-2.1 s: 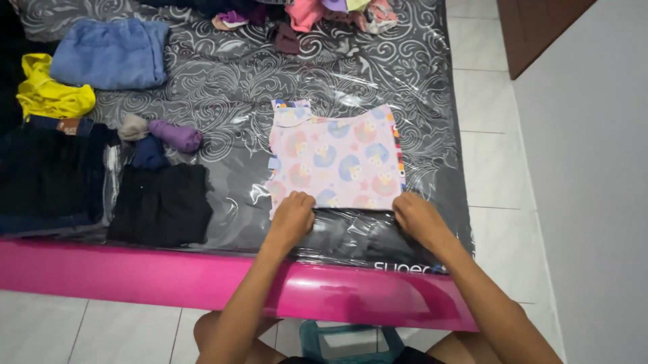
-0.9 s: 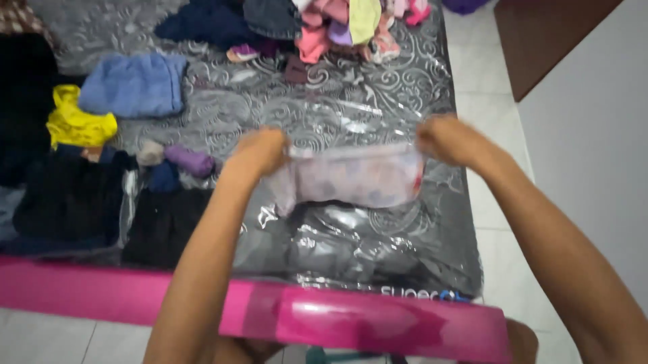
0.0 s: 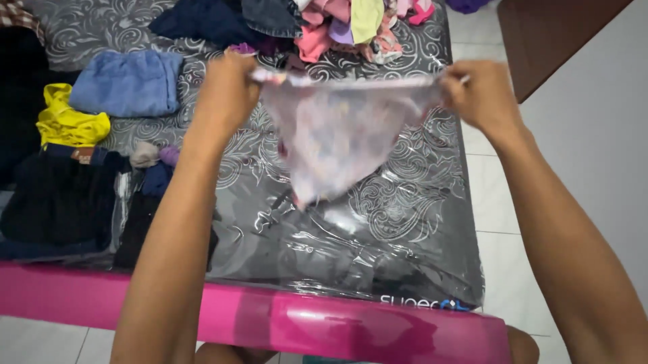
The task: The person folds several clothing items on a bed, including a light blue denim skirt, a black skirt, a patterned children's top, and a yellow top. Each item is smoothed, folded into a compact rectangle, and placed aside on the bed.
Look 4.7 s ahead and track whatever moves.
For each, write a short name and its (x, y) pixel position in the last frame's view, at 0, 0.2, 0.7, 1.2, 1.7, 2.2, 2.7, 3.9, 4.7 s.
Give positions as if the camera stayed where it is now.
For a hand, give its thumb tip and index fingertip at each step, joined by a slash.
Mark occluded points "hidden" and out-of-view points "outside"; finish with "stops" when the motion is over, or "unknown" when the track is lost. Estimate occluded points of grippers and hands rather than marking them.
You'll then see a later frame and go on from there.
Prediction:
pink patterned children's top: (339, 126) (350, 81) (340, 187) (345, 202) (351, 205) (348, 199) (341, 186) (356, 218) (349, 200)
left hand: (245, 86)/(256, 89) (251, 73)/(259, 60) (301, 252)/(302, 240) (307, 203)/(301, 201) (329, 158)/(328, 156) (329, 152)/(327, 148) (301, 172)/(299, 163) (291, 160)/(293, 142) (344, 209)/(319, 178)
right hand: (443, 78)/(437, 85) (462, 76)/(463, 82) (414, 229)/(411, 226) (408, 190)/(411, 191) (384, 144)/(383, 144) (402, 152)/(404, 144) (439, 139)/(430, 134) (422, 148)/(419, 167) (411, 185)/(415, 193)

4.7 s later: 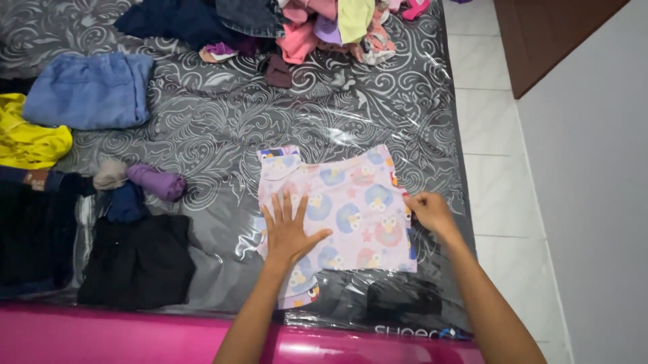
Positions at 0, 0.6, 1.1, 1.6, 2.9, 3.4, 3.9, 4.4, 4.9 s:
pink patterned children's top: (339, 217) (339, 213) (339, 218) (335, 216) (336, 217) (335, 214) (334, 220) (333, 229) (337, 241)
left hand: (333, 231)/(305, 195) (358, 251)/(338, 209) (356, 196)/(346, 172) (364, 207)/(352, 179) (365, 202)/(348, 173) (344, 237)/(320, 207) (328, 272)/(309, 241) (321, 289)/(303, 259) (311, 220)/(298, 197)
right hand: (406, 199)/(410, 206) (392, 181)/(396, 186) (394, 180)/(405, 168) (375, 147)/(374, 143) (373, 146)/(373, 134) (360, 219)/(378, 196) (361, 261)/(368, 232) (380, 288)/(388, 258) (359, 194)/(363, 179)

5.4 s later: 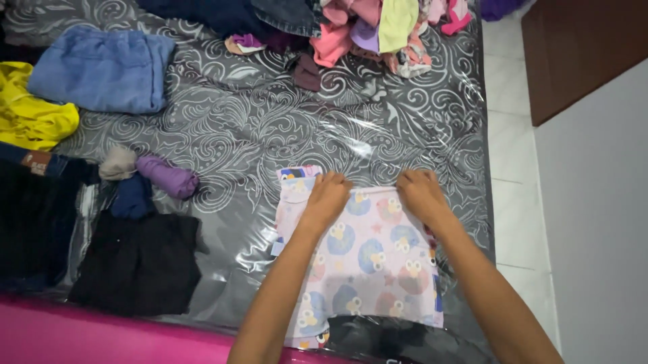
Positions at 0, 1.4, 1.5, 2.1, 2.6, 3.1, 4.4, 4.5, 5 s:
pink patterned children's top: (362, 253) (361, 237) (367, 227) (332, 235) (355, 220) (368, 230) (358, 252) (353, 269) (352, 259)
left hand: (348, 194)/(349, 191) (377, 138)/(375, 137) (356, 127)/(355, 128) (189, 111)/(194, 122) (347, 103)/(347, 103) (345, 224)/(327, 195) (291, 337)/(297, 330) (291, 361)/(292, 351) (281, 248)/(281, 247)
right hand: (399, 190)/(399, 185) (400, 254)/(419, 265) (417, 253)/(439, 263) (479, 311)/(470, 307) (430, 266)/(427, 260) (417, 216)/(427, 204) (433, 315)/(432, 311) (433, 329)/(435, 326) (428, 251)/(426, 243)

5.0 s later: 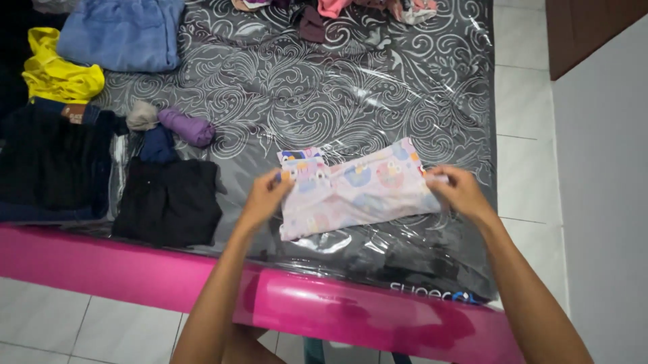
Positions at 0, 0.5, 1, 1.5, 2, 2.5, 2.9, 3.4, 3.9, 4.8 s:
pink patterned children's top: (356, 192) (353, 177) stops
left hand: (291, 185)/(290, 184) (282, 151)/(283, 155) (268, 162)/(260, 168) (295, 215)/(290, 212) (291, 203)/(289, 198) (292, 208)/(290, 206) (296, 213)/(295, 209) (291, 206)/(293, 201) (295, 208)/(291, 216) (291, 214)/(285, 220)
right hand: (427, 181)/(425, 175) (402, 136)/(403, 131) (383, 158)/(387, 147) (301, 199)/(296, 193) (301, 206)/(295, 202) (301, 202)/(297, 199) (319, 195)/(313, 191) (323, 200)/(318, 194) (307, 196)/(296, 186) (294, 156)/(297, 155)

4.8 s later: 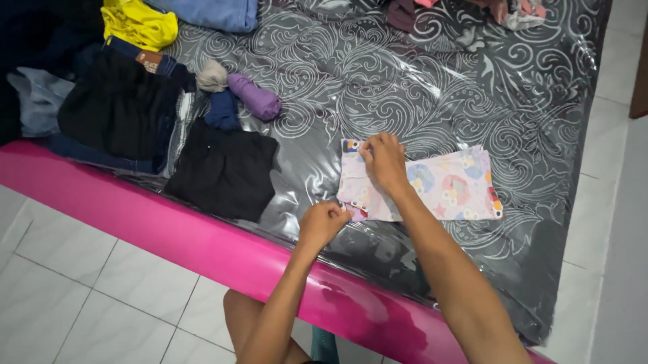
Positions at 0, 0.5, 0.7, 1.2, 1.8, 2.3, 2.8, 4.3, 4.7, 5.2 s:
pink patterned children's top: (419, 187) (420, 188) (418, 188) (414, 184) (414, 187) (415, 184) (415, 180) (425, 118) (408, 179) (411, 180)
left hand: (352, 214)/(343, 218) (357, 213)/(345, 217) (362, 196)/(357, 193) (401, 211)/(376, 172) (403, 209)/(374, 170) (406, 208)/(372, 172) (436, 201)/(422, 171) (368, 142)/(374, 139) (360, 235)/(366, 220) (400, 210)/(376, 173)
right hand: (361, 152)/(364, 151) (366, 145)/(370, 144) (410, 161)/(412, 152) (430, 182)/(439, 159) (474, 162)/(478, 157) (474, 148)/(476, 138) (435, 194)/(446, 169) (523, 155)/(518, 142) (492, 221)/(481, 206) (399, 203)/(403, 179)

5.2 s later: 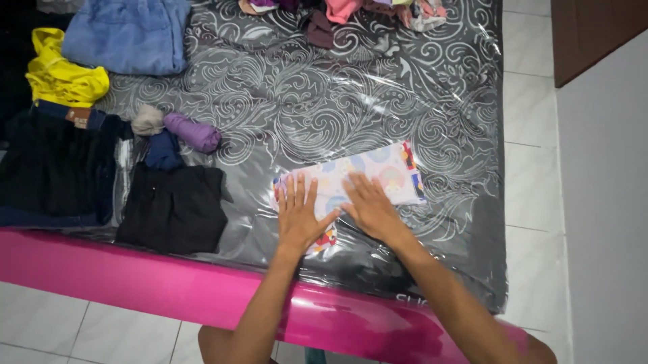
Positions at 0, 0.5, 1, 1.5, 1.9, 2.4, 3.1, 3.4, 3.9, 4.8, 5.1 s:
pink patterned children's top: (349, 182) (345, 185) (349, 187) (351, 188) (351, 187) (343, 184) (349, 185) (358, 192) (361, 199) stops
left hand: (341, 212)/(315, 182) (312, 203)/(304, 187) (275, 204)/(273, 189) (276, 203)/(275, 190) (285, 181)/(283, 180) (309, 185)/(302, 175) (332, 250)/(321, 225) (312, 247)/(316, 227) (310, 234)/(315, 227) (338, 232)/(336, 209) (339, 235)/(334, 211)
right hand: (343, 205)/(343, 182) (369, 178)/(376, 155) (280, 206)/(287, 201) (283, 210)/(283, 200) (281, 212)/(282, 202) (343, 173)/(342, 163) (384, 210)/(386, 181) (392, 216)/(394, 190) (395, 225)/(398, 198) (424, 201)/(447, 193) (425, 204)/(432, 201)

